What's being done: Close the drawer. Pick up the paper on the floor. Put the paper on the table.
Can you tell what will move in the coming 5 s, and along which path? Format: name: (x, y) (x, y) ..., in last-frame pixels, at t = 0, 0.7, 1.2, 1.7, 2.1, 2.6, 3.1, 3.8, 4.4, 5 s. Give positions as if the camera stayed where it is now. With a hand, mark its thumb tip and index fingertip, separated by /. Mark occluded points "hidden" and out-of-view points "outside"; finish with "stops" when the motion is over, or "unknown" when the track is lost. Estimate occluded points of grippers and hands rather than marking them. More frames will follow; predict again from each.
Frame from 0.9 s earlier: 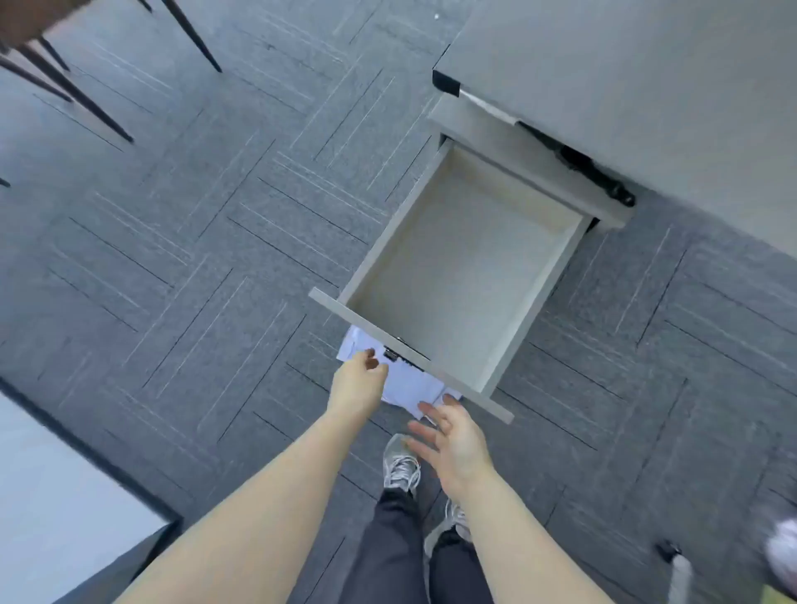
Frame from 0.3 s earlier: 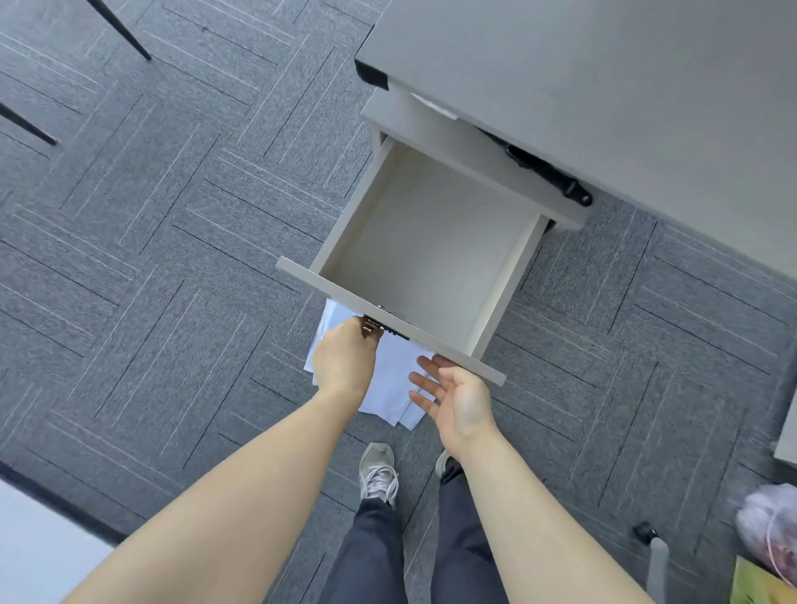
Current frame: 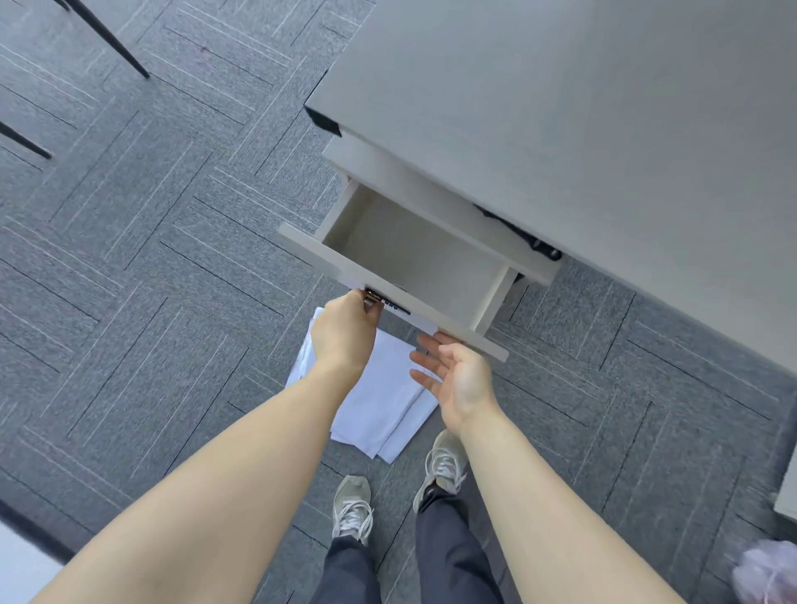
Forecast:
grey drawer with lock: (394, 295) (428, 240) (429, 241) (436, 247) (436, 247) (436, 247) (436, 247) (436, 247) (436, 247) hidden
stack of white paper sheets: (370, 387) (370, 387) (370, 387) (370, 387) (370, 387) (374, 375) (369, 369) (360, 161) outside outside
left hand: (373, 300)/(367, 308) (418, 236)/(397, 239) (413, 228)/(404, 246) (355, 299)/(357, 315) (301, 388)/(297, 393) (317, 368)/(298, 363) (331, 394)/(333, 383) (200, 260)/(165, 267) outside outside
right hand: (442, 351)/(432, 333) (476, 283)/(472, 264) (473, 282)/(471, 265) (445, 315)/(446, 301) (389, 413)/(391, 415) (393, 393)/(416, 402) (375, 395)/(381, 390) (355, 297)/(335, 309) outside outside

